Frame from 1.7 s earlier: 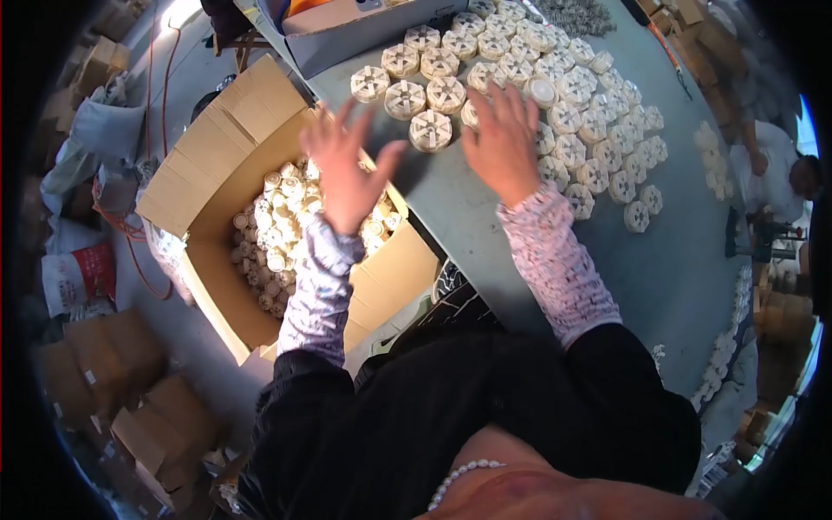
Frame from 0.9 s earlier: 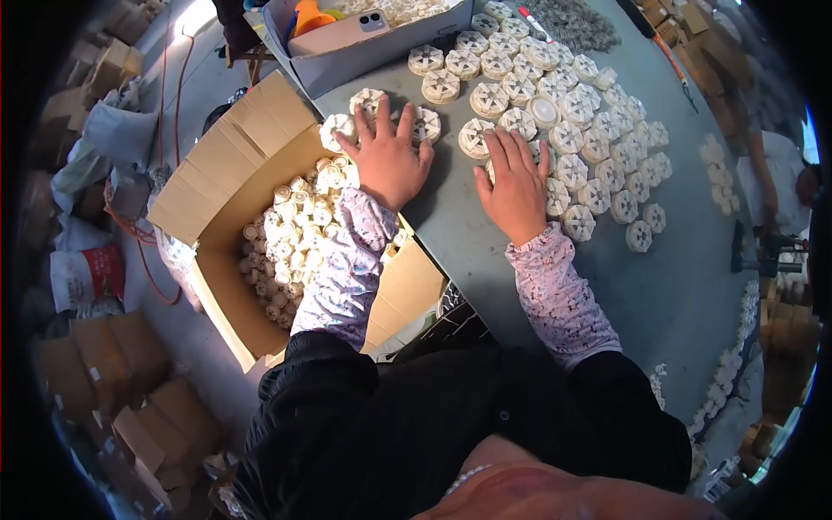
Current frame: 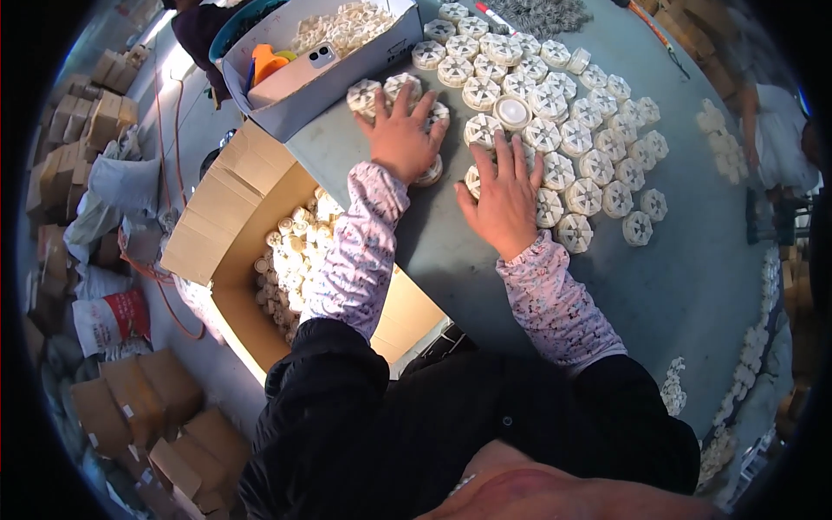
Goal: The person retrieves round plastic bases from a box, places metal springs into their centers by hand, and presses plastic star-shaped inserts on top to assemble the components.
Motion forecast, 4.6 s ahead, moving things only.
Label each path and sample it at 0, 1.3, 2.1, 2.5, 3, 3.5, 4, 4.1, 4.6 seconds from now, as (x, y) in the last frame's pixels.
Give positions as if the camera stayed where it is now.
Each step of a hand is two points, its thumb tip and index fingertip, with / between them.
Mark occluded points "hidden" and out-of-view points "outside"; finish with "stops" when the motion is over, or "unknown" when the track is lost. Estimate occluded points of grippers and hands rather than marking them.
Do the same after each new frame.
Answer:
handful of assembled round components: (458, 65) (384, 132) hidden hidden hidden hidden hidden hidden hidden
handful of assembled round components: hidden hidden (520, 182) (513, 181) (392, 179) hidden hidden hidden hidden
handful of assembled round components: hidden hidden hidden hidden (529, 121) (529, 121) (503, 132) (470, 159) (467, 174)
left hand: (443, 123)/(430, 95) (423, 139)/(398, 101) (457, 228)/(425, 146) (533, 231)/(527, 159) (433, 220)/(413, 164) (302, 219)/(268, 190) (489, 193)/(447, 117) (481, 205)/(442, 121) (455, 198)/(418, 148)
right hand: (461, 185)/(477, 144) (468, 179)/(479, 134) (556, 230)/(578, 192) (554, 211)/(558, 168) (435, 202)/(427, 155) (367, 195)/(347, 162) (519, 144)/(505, 105) (493, 173)/(478, 125) (513, 153)/(516, 126)

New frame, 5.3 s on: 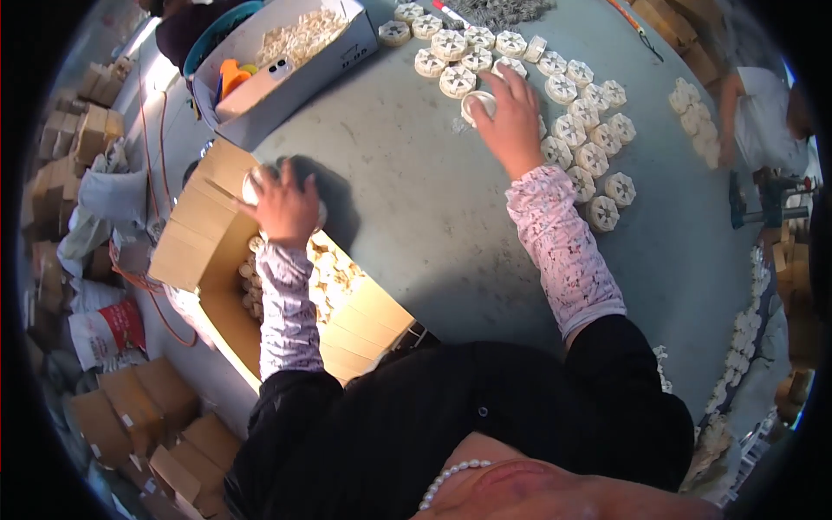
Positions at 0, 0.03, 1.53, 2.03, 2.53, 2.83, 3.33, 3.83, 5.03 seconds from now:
handful of assembled round components: (447, 54) (447, 54) (382, 174) hidden hidden hidden hidden hidden hidden
handful of assembled round components: hidden hidden hidden (482, 111) (448, 114) (328, 171) hidden hidden hidden
handful of assembled round components: hidden hidden hidden (511, 47) (511, 47) (511, 47) (512, 53) (498, 70) (283, 205)
left hand: (317, 173)/(293, 151) (309, 167)/(284, 147) (445, 153)/(430, 115) (304, 198)/(285, 169) (463, 173)/(441, 103) (343, 244)/(304, 193) (391, 140)/(384, 104) (506, 79)/(502, 54) (319, 193)/(302, 164)
right hand: (477, 103)/(486, 82) (470, 100)/(478, 80) (463, 122)/(460, 103) (527, 131)/(526, 115) (444, 107)/(434, 88) (313, 199)/(301, 181) (527, 61)/(536, 39) (520, 84)/(516, 61) (622, 221)/(637, 200)

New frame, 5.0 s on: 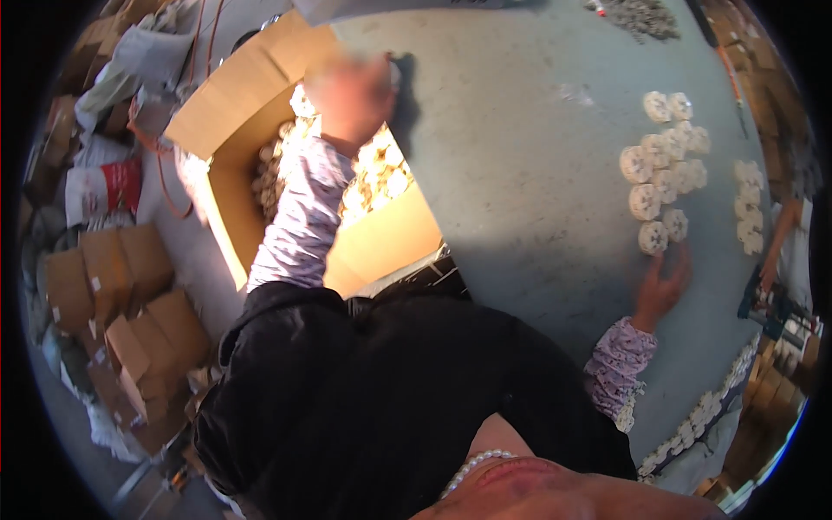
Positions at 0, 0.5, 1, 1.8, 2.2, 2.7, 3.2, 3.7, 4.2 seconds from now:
assembled round component: hidden hidden hidden hidden (702, 141) (702, 141) (653, 106) (627, 98) (627, 98)
assembled round component: hidden hidden hidden hidden (679, 135) (679, 135) (615, 105) (597, 107) (597, 107)
assembled round component: hidden hidden hidden hidden (688, 169) (685, 172) (664, 160) (630, 143) (630, 143)
handful of assembled round components: (650, 201) (646, 190) (597, 152) hidden hidden hidden hidden hidden hidden
handful of assembled round components: hidden hidden hidden (649, 107) (629, 101) (616, 93) hidden hidden hidden
left hand: (389, 91)/(383, 56) (391, 88)/(366, 45) (619, 234)/(641, 157) (404, 74)/(381, 34) (619, 121)/(621, 79) (620, 104)/(632, 78) (332, 83)/(333, 48) (555, 281)/(585, 241) (650, 231)/(667, 200)
right hand: (662, 251)/(682, 240) (649, 198)/(670, 178) (672, 182)/(679, 174) (675, 139)/(686, 130) (643, 101)/(653, 88) (696, 145)/(711, 143) (609, 109)/(624, 92) (686, 280)/(698, 268) (610, 340)/(634, 339)

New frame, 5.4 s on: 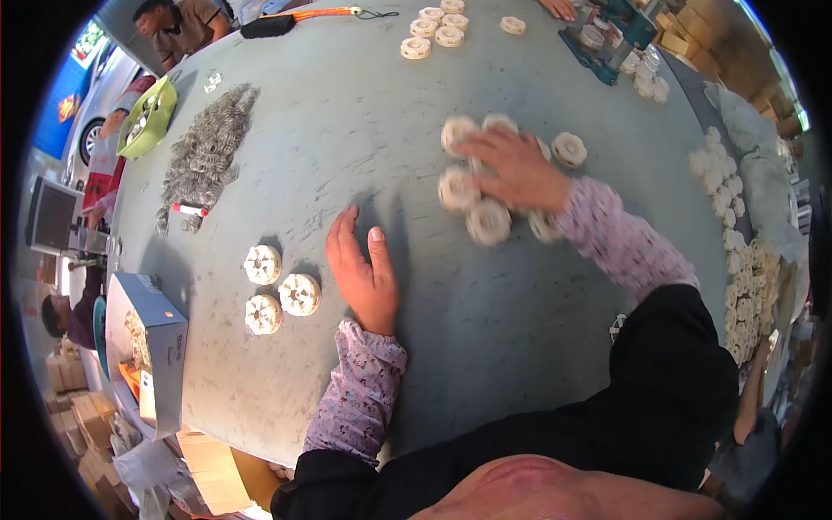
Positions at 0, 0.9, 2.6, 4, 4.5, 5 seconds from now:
bunch of metal springs: hidden hidden hidden (240, 282) (460, 409) (474, 416)
group of round plastic bases: (494, 179) (495, 294) stops
left hand: (380, 229)/(361, 207) (390, 222)/(363, 206) (141, 308)/(125, 305) (244, 275)/(234, 271) (446, 404)/(462, 401) (466, 419)/(477, 414)
right hand: (470, 164)/(462, 132) (435, 143)/(420, 116) (549, 289)/(543, 279) (533, 296)/(528, 289) (458, 424)/(447, 405) (483, 421)/(480, 403)

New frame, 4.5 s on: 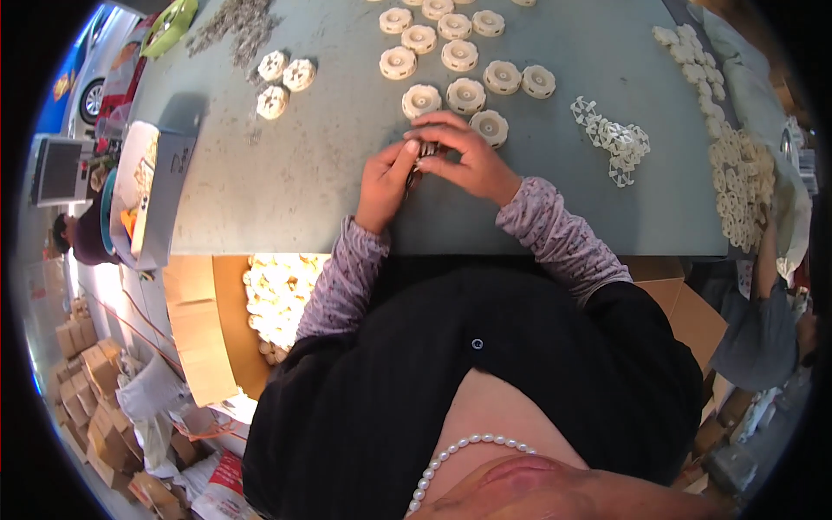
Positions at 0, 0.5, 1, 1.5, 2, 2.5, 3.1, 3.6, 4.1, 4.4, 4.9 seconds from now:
bunch of metal springs: (424, 153) (438, 160) (450, 147) (463, 132) (461, 137) (459, 129) (444, 105) (478, 120) (443, 134) (467, 124) (425, 123)
left hand: (410, 146)/(428, 156) (428, 152)/(441, 161) (436, 137)/(443, 151) (455, 109)/(468, 132) (456, 98)/(472, 104) (460, 110)/(468, 105) (462, 115)/(441, 85) (476, 128)/(473, 121) (459, 110)/(469, 134) (461, 108)/(473, 133) (428, 87)/(447, 121)
right hand: (422, 167)/(410, 140) (448, 168)/(443, 147) (455, 153)/(456, 139) (480, 125)/(477, 110) (486, 129)/(479, 113) (301, 72)/(307, 75) (453, 111)/(446, 98) (493, 130)/(496, 124) (500, 136)/(495, 118) (486, 138)/(481, 112) (475, 101)/(475, 87)

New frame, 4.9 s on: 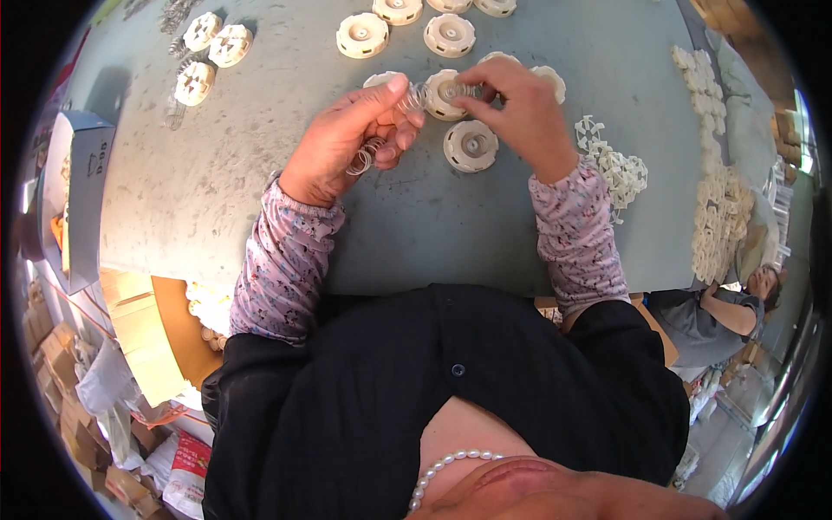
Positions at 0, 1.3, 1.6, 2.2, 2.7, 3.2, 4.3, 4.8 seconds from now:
round plastic base: (471, 146) (471, 146) (471, 146) (471, 146) (473, 145) (471, 146) (458, 213) (461, 213)
white star-shaped insert: hidden hidden hidden hidden hidden hidden (628, 171) (546, 204)
bunch of metal springs: (387, 130) (446, 110) (448, 110) (448, 123) hidden hidden hidden hidden
left hand: (400, 78)/(418, 127) (413, 99)/(446, 100) (426, 119)/(426, 98) (422, 106)/(454, 120) (462, 162)/(470, 138) (457, 166)/(466, 132) (450, 241)/(467, 180) (447, 241)/(470, 182)
right hand: (460, 97)/(462, 77) (482, 115)/(459, 95) (480, 136)/(468, 105) (471, 140)/(469, 98) (552, 83)/(556, 67) (537, 105)/(543, 85) (618, 175)/(624, 162) (557, 220)/(560, 197)

